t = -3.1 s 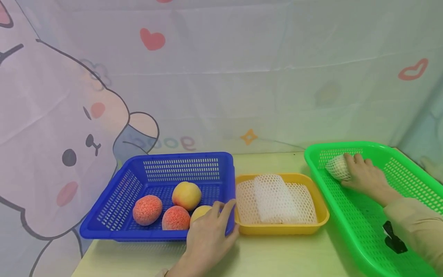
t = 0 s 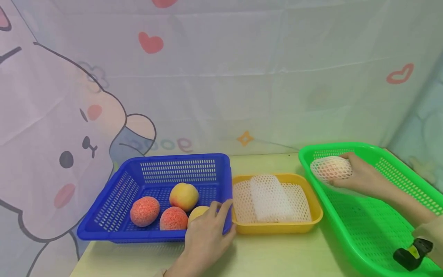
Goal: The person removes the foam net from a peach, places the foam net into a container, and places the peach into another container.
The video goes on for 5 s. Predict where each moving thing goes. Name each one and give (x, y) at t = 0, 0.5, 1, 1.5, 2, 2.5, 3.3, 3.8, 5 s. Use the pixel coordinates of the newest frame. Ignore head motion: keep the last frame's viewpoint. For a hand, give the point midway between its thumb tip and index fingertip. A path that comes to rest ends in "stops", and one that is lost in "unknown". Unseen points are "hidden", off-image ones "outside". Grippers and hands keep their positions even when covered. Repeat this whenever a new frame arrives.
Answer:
red and pale yellow speckled peach: (336, 169) (333, 170) (324, 173) (316, 177) (310, 189) (310, 193) (282, 214) (275, 222) (263, 227)
white foam net sleeve: (332, 169) (329, 170) (320, 173) (312, 178) (306, 190) (306, 194) (280, 216) (275, 224) (268, 232)
left hand: (232, 208) (232, 208) (232, 207) (232, 207) (233, 207) (233, 210) (245, 215) (246, 216) (249, 226)
right hand: (325, 168) (322, 168) (314, 171) (306, 176) (297, 185) (298, 189) (273, 208) (267, 218) (263, 219)

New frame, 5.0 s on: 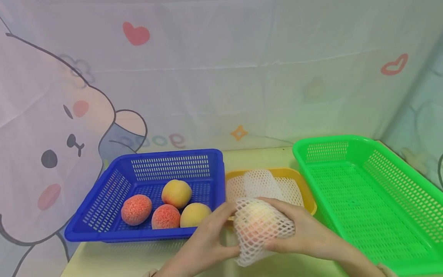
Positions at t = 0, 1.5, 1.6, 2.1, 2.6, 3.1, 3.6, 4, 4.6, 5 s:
red and pale yellow speckled peach: (257, 224) (247, 225) (245, 224) (243, 222) (240, 219) (236, 215) (230, 208) (221, 204) (207, 202) (202, 203)
white foam net sleeve: (262, 229) (260, 227) (261, 226) (263, 222) (265, 219) (267, 215) (270, 208) (278, 197) (283, 182) (286, 176)
left hand: (242, 223) (239, 224) (239, 224) (237, 219) (235, 217) (234, 213) (229, 205) (221, 200) (208, 199) (204, 200)
right hand: (256, 215) (258, 212) (259, 211) (263, 209) (266, 208) (268, 205) (273, 199) (280, 189) (290, 181) (295, 182)

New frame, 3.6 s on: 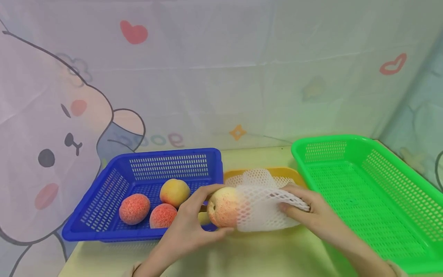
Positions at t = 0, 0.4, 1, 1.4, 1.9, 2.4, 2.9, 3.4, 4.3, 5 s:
red and pale yellow speckled peach: (228, 208) (220, 203) (205, 202) (200, 203) (199, 197) (198, 189) (199, 180) (196, 160) (203, 165) (201, 176)
white foam net sleeve: (268, 208) (276, 196) (282, 182) (285, 175) (283, 173) (281, 177) (282, 184) (283, 185) (286, 188) (286, 188)
left hand: (227, 204) (219, 200) (206, 199) (202, 199) (203, 196) (200, 189) (201, 179) (198, 161) (205, 164) (204, 170)
right hand: (271, 199) (278, 189) (289, 180) (294, 181) (292, 182) (289, 185) (280, 191) (270, 194) (275, 197) (273, 199)

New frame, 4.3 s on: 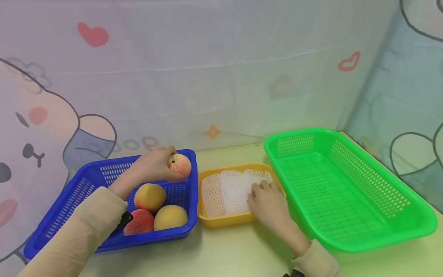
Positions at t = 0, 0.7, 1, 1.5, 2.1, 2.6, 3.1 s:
red and pale yellow speckled peach: (178, 167) (177, 178) (177, 182) stops
left hand: (180, 166) (180, 172) (181, 174) (181, 178) (182, 176) (178, 171) (177, 176)

